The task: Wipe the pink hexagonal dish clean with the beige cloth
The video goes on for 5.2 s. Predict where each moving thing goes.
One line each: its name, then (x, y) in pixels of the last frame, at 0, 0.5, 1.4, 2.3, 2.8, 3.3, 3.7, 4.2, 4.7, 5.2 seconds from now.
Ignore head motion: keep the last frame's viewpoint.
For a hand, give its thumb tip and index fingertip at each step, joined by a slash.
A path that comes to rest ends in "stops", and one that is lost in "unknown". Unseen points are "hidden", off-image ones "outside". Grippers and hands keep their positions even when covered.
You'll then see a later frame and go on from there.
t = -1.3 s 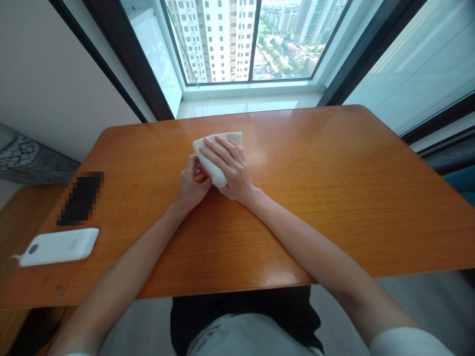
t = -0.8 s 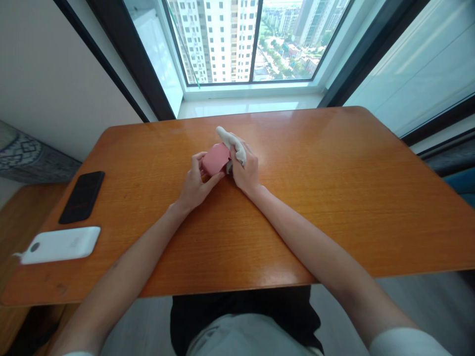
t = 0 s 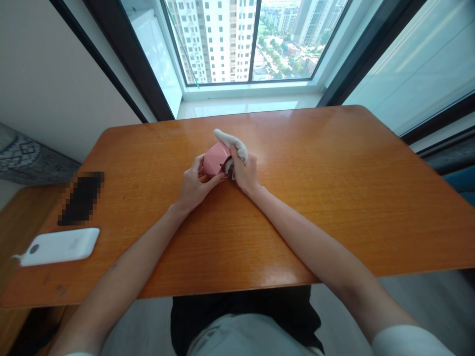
beige cloth: (232, 146) (224, 151) (228, 147) (229, 147) (234, 147) (217, 157) (232, 146) (228, 147) (220, 153) (226, 148)
right hand: (231, 148)/(221, 141) (223, 156)/(214, 144) (227, 152)/(218, 144) (228, 150)/(219, 144) (235, 142)/(226, 145) (217, 162)/(209, 147) (232, 147)/(223, 144) (228, 151)/(221, 143) (221, 158)/(213, 146) (226, 154)/(218, 146)

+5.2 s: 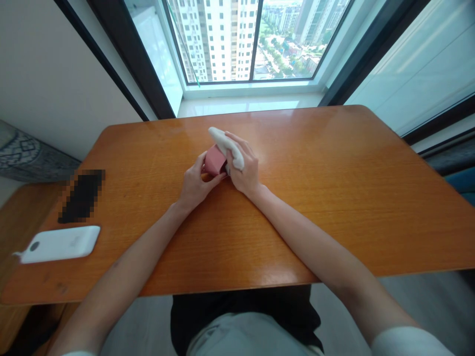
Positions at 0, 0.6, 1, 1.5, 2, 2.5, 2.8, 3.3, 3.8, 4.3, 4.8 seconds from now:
pink hexagonal dish: (215, 161) (212, 168) (220, 157) (222, 157) (221, 157) (219, 157) (213, 169) (209, 173) (219, 159) (211, 168) (212, 171)
beige cloth: (228, 146) (217, 155) (239, 146) (240, 146) (239, 144) (237, 144) (217, 154) (216, 156) (234, 143) (215, 156) (215, 156)
left hand: (226, 175)/(214, 157) (226, 175)/(213, 161) (228, 174)/(216, 154) (228, 175)/(217, 155) (229, 174)/(216, 154) (228, 174)/(215, 153) (227, 174)/(216, 162) (226, 175)/(215, 167) (229, 177)/(218, 158) (226, 174)/(213, 164) (225, 174)/(214, 166)
right hand: (228, 153)/(220, 144) (219, 163)/(209, 148) (240, 143)/(232, 142) (243, 141)/(235, 143) (242, 142)/(233, 142) (240, 141)/(231, 143) (218, 161)/(210, 147) (215, 165)/(207, 153) (238, 143)/(230, 142) (215, 163)/(209, 147) (215, 166)/(207, 153)

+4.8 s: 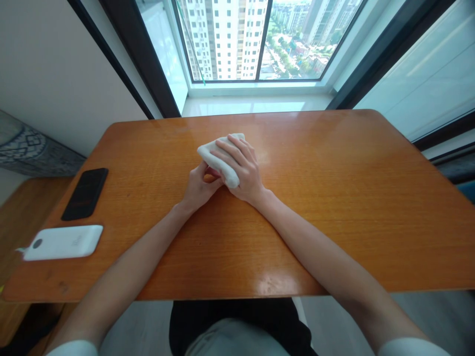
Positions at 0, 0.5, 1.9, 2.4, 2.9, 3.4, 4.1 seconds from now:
pink hexagonal dish: (217, 173) (221, 163) (223, 160) stops
beige cloth: (221, 158) (236, 148) (241, 147) stops
left hand: (230, 176)/(219, 168) (231, 177)/(220, 159) stops
right hand: (221, 168)/(213, 155) (236, 154)/(227, 147) (245, 145)/(235, 145) (246, 143)/(235, 148) (248, 143)/(238, 147) stops

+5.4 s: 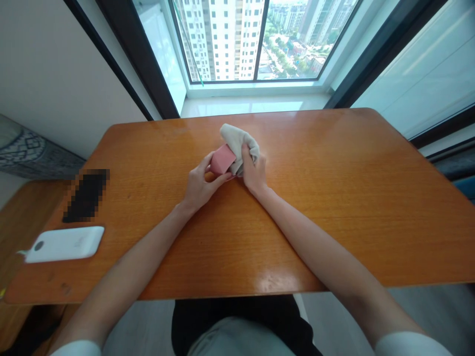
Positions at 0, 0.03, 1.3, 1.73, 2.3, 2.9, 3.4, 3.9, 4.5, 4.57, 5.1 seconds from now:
pink hexagonal dish: (223, 160) (224, 159) (217, 164) (219, 164) (222, 160) hidden hidden (215, 169) (217, 166) (217, 166) (220, 162)
beige cloth: (239, 145) (243, 146) (228, 151) (229, 149) (239, 145) (223, 158) (224, 156) (225, 155) (227, 153) (227, 153) (233, 148)
left hand: (231, 174)/(220, 155) (231, 174)/(220, 153) (229, 174)/(219, 154) (230, 175)/(219, 153) (230, 175)/(219, 153) (219, 175)/(212, 177) (223, 177)/(216, 167) (229, 174)/(217, 163) (229, 175)/(219, 156) stops
right hand: (243, 146)/(235, 146) (247, 142)/(238, 147) (233, 156)/(224, 143) (233, 155)/(225, 138) (241, 150)/(235, 133) (212, 178)/(201, 158) (218, 171)/(208, 150) (223, 165)/(214, 146) (228, 161)/(218, 142) (229, 160)/(219, 142) (236, 151)/(229, 138)

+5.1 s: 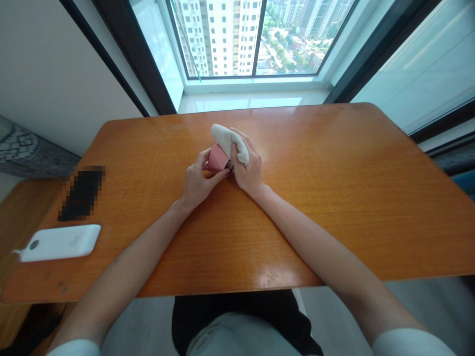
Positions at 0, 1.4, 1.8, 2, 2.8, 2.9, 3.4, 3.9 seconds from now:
beige cloth: (231, 143) (223, 152) (219, 155) (218, 152) (242, 143) (243, 143) (230, 147) (220, 151)
left hand: (230, 171)/(217, 150) (226, 171)/(216, 155) (216, 174)/(210, 171) (221, 173)/(212, 164) (230, 171)/(216, 150) (229, 171)/(215, 151) (233, 176)/(225, 168) (226, 170)/(218, 155)
right hand: (234, 147)/(227, 133) (222, 163)/(213, 142) (209, 176)/(196, 154) (210, 169)/(201, 145) (245, 134)/(238, 139) (247, 134)/(238, 139) (236, 149)/(229, 135) (218, 161)/(214, 138)

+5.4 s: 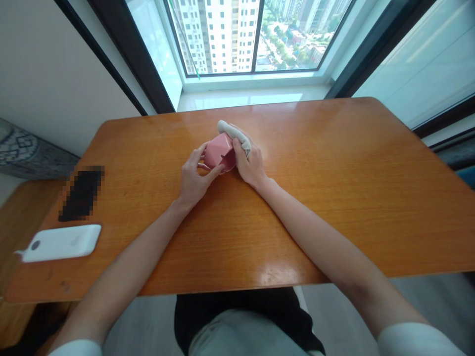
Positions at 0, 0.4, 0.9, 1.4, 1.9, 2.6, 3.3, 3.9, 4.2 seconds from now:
pink hexagonal dish: (220, 153) (217, 154) (215, 156) (213, 158) (211, 160) (220, 153) (222, 152) (216, 154) (205, 166)
beige cloth: (236, 135) (233, 141) (223, 151) (224, 150) (225, 147) (236, 140) (241, 143) (230, 143) (223, 150)
left hand: (225, 165)/(212, 145) (227, 168)/(215, 146) (220, 164)/(211, 162) (220, 167)/(211, 159) (225, 169)/(214, 151) (226, 167)/(214, 148) (227, 167)/(213, 148) (226, 168)/(213, 148) (224, 166)/(212, 154)
right hand: (233, 141)/(225, 127) (227, 150)/(221, 128) (208, 175)/(195, 154) (208, 170)/(198, 149) (214, 162)/(206, 140) (235, 141)/(228, 131) (242, 135)/(236, 144) (229, 150)/(220, 131) (213, 169)/(201, 147)

